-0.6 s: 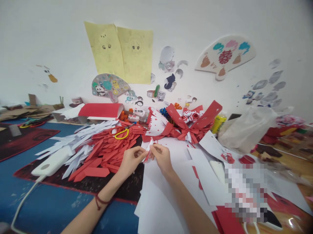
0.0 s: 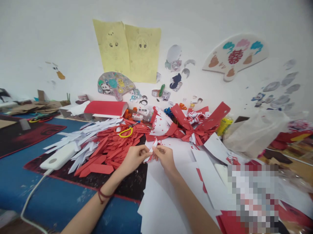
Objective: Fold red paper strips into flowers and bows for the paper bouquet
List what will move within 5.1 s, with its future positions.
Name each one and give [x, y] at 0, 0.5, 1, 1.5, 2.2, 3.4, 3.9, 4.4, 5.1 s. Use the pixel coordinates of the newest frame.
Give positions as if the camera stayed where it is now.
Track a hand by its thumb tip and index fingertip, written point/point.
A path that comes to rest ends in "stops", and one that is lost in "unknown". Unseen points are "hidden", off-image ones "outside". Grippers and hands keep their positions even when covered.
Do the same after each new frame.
left hand: [151, 151]/[148, 155] [123, 141]/[123, 141] [124, 142]/[124, 142] [147, 144]/[142, 141] [150, 149]/[147, 153] [146, 147]/[147, 145] [147, 149]/[149, 147] [148, 150]/[149, 149] [150, 154]/[154, 147]

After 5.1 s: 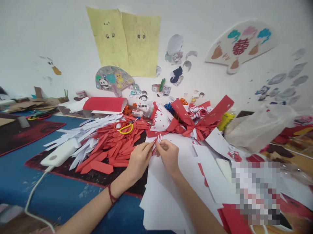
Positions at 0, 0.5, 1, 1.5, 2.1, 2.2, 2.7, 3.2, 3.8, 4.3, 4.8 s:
red and white paper strip bundle: [156, 144] [154, 147] [154, 147] [154, 148] [155, 146] [154, 146] [153, 150] [152, 150] [152, 149] [156, 146] [155, 145]
white paper strip: hidden hidden hidden hidden hidden hidden hidden hidden [117, 124] [150, 149] [152, 147]
left hand: [151, 150]/[155, 143] [153, 146]/[151, 144] [154, 149]/[148, 150] [156, 151]/[152, 151] [155, 154]/[151, 155] [155, 153]/[151, 155] [107, 123]/[104, 123] [102, 119]/[101, 121] [121, 114]/[120, 116] [154, 136]/[153, 139] [154, 142]/[154, 140]
right hand: [156, 142]/[159, 149] [154, 142]/[156, 149] [150, 145]/[154, 151] [152, 145]/[154, 150] [153, 144]/[155, 149] [153, 145]/[155, 149] [151, 146]/[156, 152] [150, 147]/[155, 153] [152, 145]/[156, 151] [155, 143]/[157, 149] [154, 143]/[158, 149]

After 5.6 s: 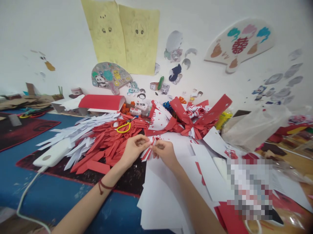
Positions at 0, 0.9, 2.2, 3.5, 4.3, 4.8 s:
red and white paper strip bundle: [150, 148] [150, 147] [151, 149] [156, 138] [155, 140] [152, 144]
left hand: [152, 144]/[149, 143] [148, 141]/[148, 141] [115, 133]/[117, 132] [149, 136]/[151, 134] [151, 141]/[151, 142] [150, 140]/[149, 146]
right hand: [149, 146]/[154, 151] [150, 145]/[153, 151] [150, 144]/[154, 150] [158, 136]/[160, 142] [156, 139]/[159, 145] [153, 142]/[158, 147]

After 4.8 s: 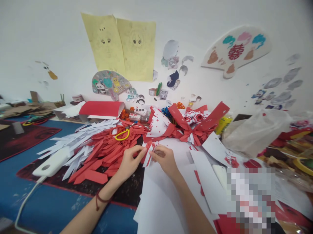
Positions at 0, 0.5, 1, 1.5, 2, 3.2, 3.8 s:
red and white paper strip bundle: [149, 153] [149, 154] [149, 155] [150, 155] [151, 155] [149, 158] [158, 150]
white paper strip: hidden hidden hidden hidden hidden [114, 118] [156, 145]
left hand: [147, 150]/[146, 155] [146, 153]/[148, 152] [150, 155]/[146, 153] [151, 157]/[148, 158] [151, 157]/[149, 158] [110, 125]/[111, 125] [152, 152]/[154, 147]
right hand: [150, 152]/[154, 157] [150, 152]/[152, 158] [148, 153]/[151, 158] [149, 156]/[152, 162] [148, 157]/[153, 161] [147, 156]/[152, 159] [160, 145]/[160, 149]

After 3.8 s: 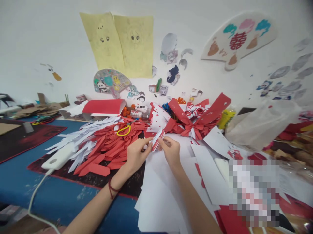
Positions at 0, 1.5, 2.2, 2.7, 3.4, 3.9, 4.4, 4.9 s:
red and white paper strip bundle: [157, 143] [153, 144] [151, 146] [151, 146] [154, 142] stops
left hand: [151, 145]/[153, 140] [125, 136]/[120, 136] [120, 145]/[117, 146] [123, 143]/[121, 145] [147, 137]/[148, 136] [149, 141]/[151, 139] [149, 142]/[150, 141] [150, 144]/[150, 142]
right hand: [159, 138]/[159, 142] [154, 140]/[154, 145] [152, 142]/[153, 146] [151, 143]/[152, 147] [155, 139]/[156, 142] [153, 141]/[154, 145] [153, 142]/[154, 146] [154, 142]/[156, 149]

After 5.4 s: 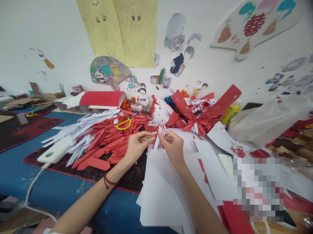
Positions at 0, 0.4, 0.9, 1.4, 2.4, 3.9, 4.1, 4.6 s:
red and white paper strip bundle: [159, 136] [156, 138] [155, 142] [151, 147] [151, 146] [159, 138] [157, 139] [153, 142]
left hand: [156, 139]/[155, 137] [157, 141]/[154, 142] [154, 139]/[153, 141] [152, 139]/[151, 142] [100, 116]/[100, 116] [153, 139]/[153, 137] [153, 140]/[153, 138] [152, 142]/[146, 146]
right hand: [160, 134]/[161, 139] [157, 137]/[160, 142] [154, 138]/[157, 144] [150, 145]/[153, 148] [150, 143]/[154, 146] [159, 135]/[159, 138] [158, 135]/[159, 140] [153, 140]/[159, 147]

